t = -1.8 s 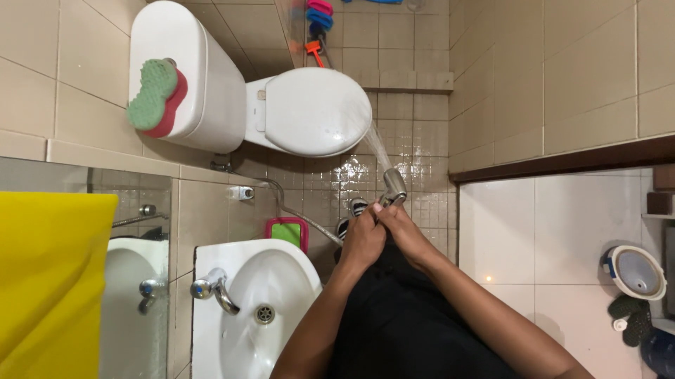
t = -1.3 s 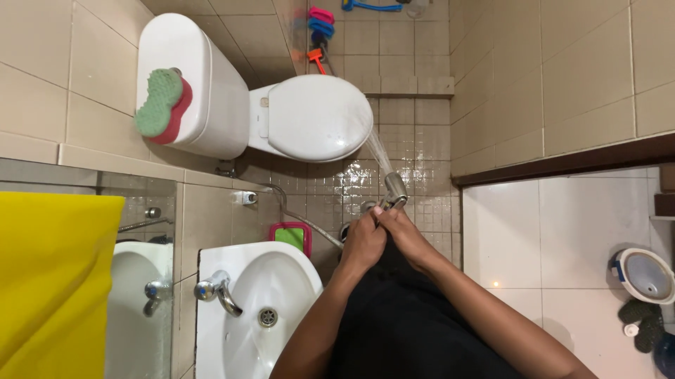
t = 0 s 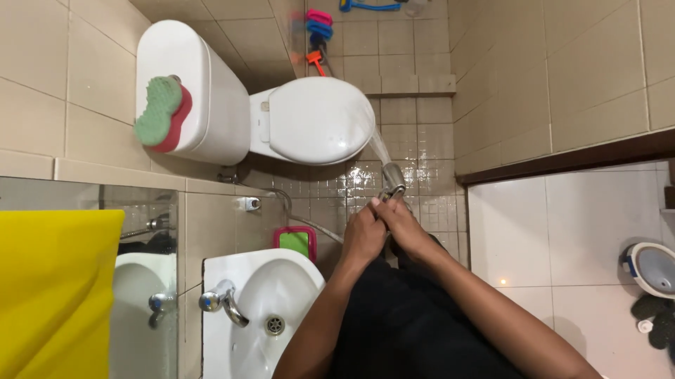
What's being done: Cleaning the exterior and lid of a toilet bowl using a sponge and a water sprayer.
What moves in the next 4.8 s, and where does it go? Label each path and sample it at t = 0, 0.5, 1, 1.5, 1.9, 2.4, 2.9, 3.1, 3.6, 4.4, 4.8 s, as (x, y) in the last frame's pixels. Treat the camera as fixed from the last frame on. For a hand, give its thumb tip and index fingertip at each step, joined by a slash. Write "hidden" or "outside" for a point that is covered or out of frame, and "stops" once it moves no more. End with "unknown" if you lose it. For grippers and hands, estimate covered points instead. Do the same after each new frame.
chrome handheld bidet sprayer: (395, 184) (392, 185) (396, 187) (396, 188) (396, 188) (394, 192) (394, 194) (395, 194) (393, 195) (388, 199) (387, 199)
left hand: (387, 205)/(385, 211) (384, 204)/(384, 208) (386, 205)/(386, 208) (386, 206)/(385, 208) (386, 207)/(386, 211) (386, 210)/(385, 216) (385, 215)/(384, 220) (383, 215)/(383, 220) (382, 216)/(384, 221) (380, 219)/(381, 226) (378, 222)/(380, 227)
right hand: (376, 200)/(379, 207) (373, 202)/(375, 210) (376, 204)/(374, 210) (376, 203)/(373, 210) (376, 205)/(372, 210) (375, 208)/(376, 214) (375, 211)/(377, 216) (375, 211)/(376, 217) (374, 213)/(375, 217) (370, 217)/(375, 221) (369, 218)/(374, 221)

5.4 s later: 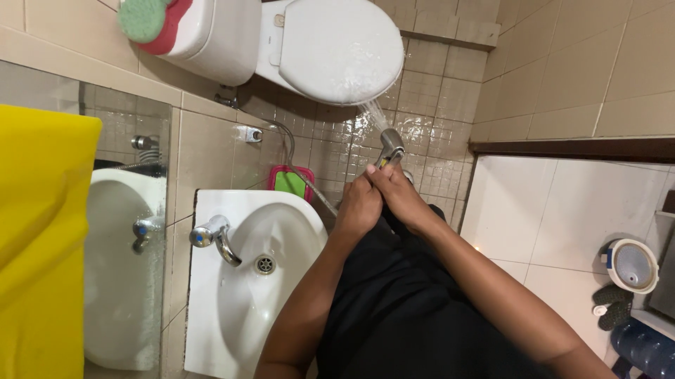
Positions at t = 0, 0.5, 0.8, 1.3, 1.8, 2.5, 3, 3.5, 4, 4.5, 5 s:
chrome handheld bidet sprayer: (393, 149) (389, 146) (385, 145) (380, 144) (373, 141) (355, 139) (351, 137) (347, 131) (345, 119) (360, 124) (414, 147)
left hand: (384, 169)/(382, 177) (379, 168)/(379, 176) (374, 166)/(375, 173) (370, 167)/(371, 174) (366, 166)/(368, 171) (349, 167)/(354, 169) (347, 163)/(352, 167) (343, 158)/(347, 162) (338, 154)/(341, 154) (352, 161)/(355, 158) (410, 180)/(408, 178)
right hand: (370, 168)/(373, 171) (366, 165)/(370, 167) (362, 164)/(366, 166) (357, 164)/(361, 157) (351, 164)/(355, 162) (335, 163)/(339, 160) (332, 162)/(335, 150) (329, 156)/(332, 142) (325, 146)/(327, 139) (344, 152)/(354, 165) (395, 175)/(403, 186)

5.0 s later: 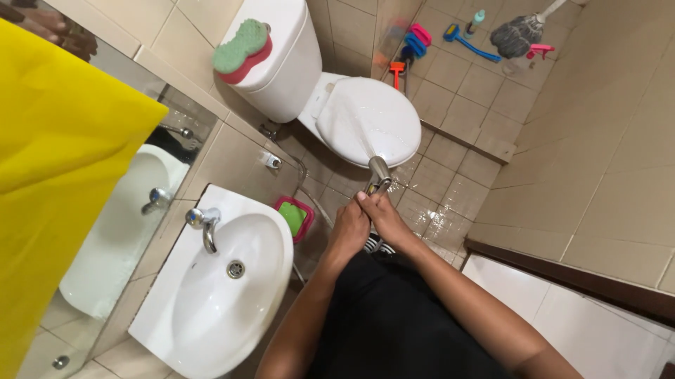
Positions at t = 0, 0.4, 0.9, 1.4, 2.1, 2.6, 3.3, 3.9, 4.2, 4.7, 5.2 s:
chrome handheld bidet sprayer: (382, 177) (398, 176) (379, 159) (366, 145) (367, 140) (369, 138) (371, 146) (371, 147) (372, 151) (375, 162) (380, 172)
left hand: (369, 200)/(371, 201) (381, 201)/(382, 197) (362, 179)/(363, 177) (349, 158)/(350, 164) (346, 150)/(349, 156) (348, 149)/(353, 153) (348, 159)/(352, 160) (349, 160)/(351, 162) (350, 164)/(352, 165) (354, 174)/(355, 176) (360, 186)/(359, 190)
right hand: (360, 194)/(366, 207) (377, 192)/(377, 201) (358, 172)/(358, 179) (345, 155)/(345, 164) (345, 149)/(345, 162) (346, 146)/(346, 157) (348, 154)/(347, 170) (346, 153)/(343, 170) (348, 158)/(346, 172) (351, 169)/(351, 184) (357, 178)/(355, 196)

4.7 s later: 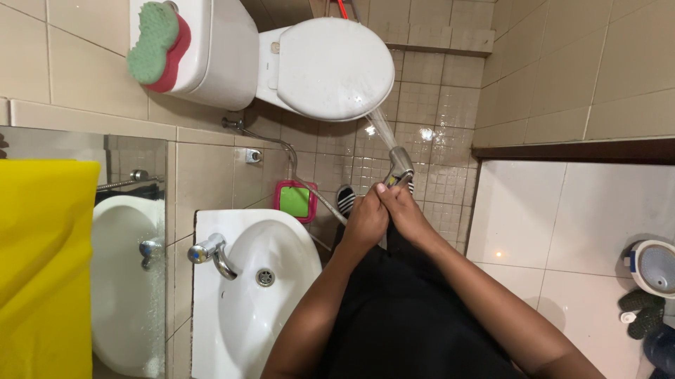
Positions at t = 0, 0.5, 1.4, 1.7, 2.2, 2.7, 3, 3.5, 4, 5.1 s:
chrome handheld bidet sprayer: (403, 168) (409, 173) (411, 180) (404, 179) (399, 177) (400, 178) (400, 178) (391, 175) (373, 164) (351, 133)
left hand: (388, 191)/(387, 190) (395, 197)/(393, 199) (401, 203)/(400, 206) (397, 200)/(394, 204) (395, 199)/(392, 203) (396, 204)/(395, 204) (393, 209)/(393, 205) (387, 203)/(385, 200) (370, 188)/(371, 190) (347, 162)/(349, 157)
right hand: (380, 185)/(384, 198) (388, 190)/(391, 207) (393, 197)/(394, 207) (388, 196)/(388, 204) (382, 197)/(385, 202) (385, 200)/(391, 205) (386, 202)/(391, 207) (378, 198)/(385, 204) (359, 187)/(364, 188) (334, 154)/(342, 161)

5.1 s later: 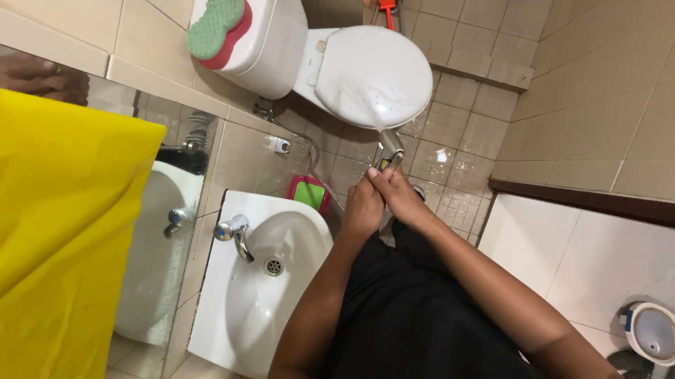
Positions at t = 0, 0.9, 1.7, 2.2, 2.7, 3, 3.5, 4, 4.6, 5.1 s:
chrome handheld bidet sprayer: (392, 152) (406, 138) (437, 151) (466, 156) (498, 170) (497, 182) (480, 182) (438, 175) (414, 168) (399, 167)
left hand: (383, 179)/(385, 175) (392, 163)/(392, 163) (422, 172)/(418, 175) (448, 175)/(444, 176) (481, 188)/(476, 191) (484, 201)/(476, 203) (468, 203)/(463, 204) (424, 195)/(421, 197) (398, 195)/(399, 195) (392, 192)/(391, 193)
right hand: (372, 170)/(378, 177) (383, 154)/(385, 168) (412, 163)/(412, 175) (440, 168)/(436, 178) (470, 182)/(466, 194) (472, 195)/(468, 207) (456, 196)/(454, 206) (416, 190)/(415, 195) (392, 186)/(393, 194) (379, 187)/(382, 193)

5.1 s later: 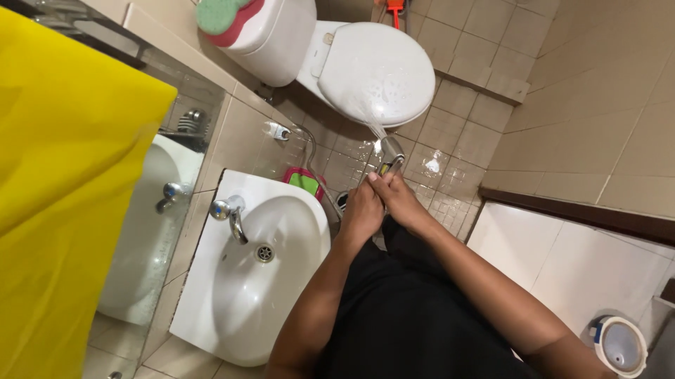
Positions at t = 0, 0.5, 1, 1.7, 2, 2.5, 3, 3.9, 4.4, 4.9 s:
chrome handheld bidet sprayer: (393, 157) (389, 152) (387, 149) (379, 131) (367, 123) (371, 121) (392, 116) (400, 117) (388, 115) (369, 107)
left hand: (383, 180)/(382, 182) (381, 177)/(379, 179) (382, 175)/(379, 177) (371, 161)/(370, 159) (358, 154)/(359, 154) (360, 150)/(362, 150) (386, 153)/(385, 149) (398, 154)/(394, 147) (392, 143)/(386, 145) (375, 134)/(369, 140)
right hand: (372, 175)/(374, 181) (369, 171)/(372, 175) (368, 171)/(369, 160) (360, 151)/(365, 159) (348, 145)/(351, 148) (354, 143)/(364, 157) (377, 145)/(380, 151) (387, 146)/(386, 146) (377, 147)/(374, 144) (360, 138)/(359, 139)

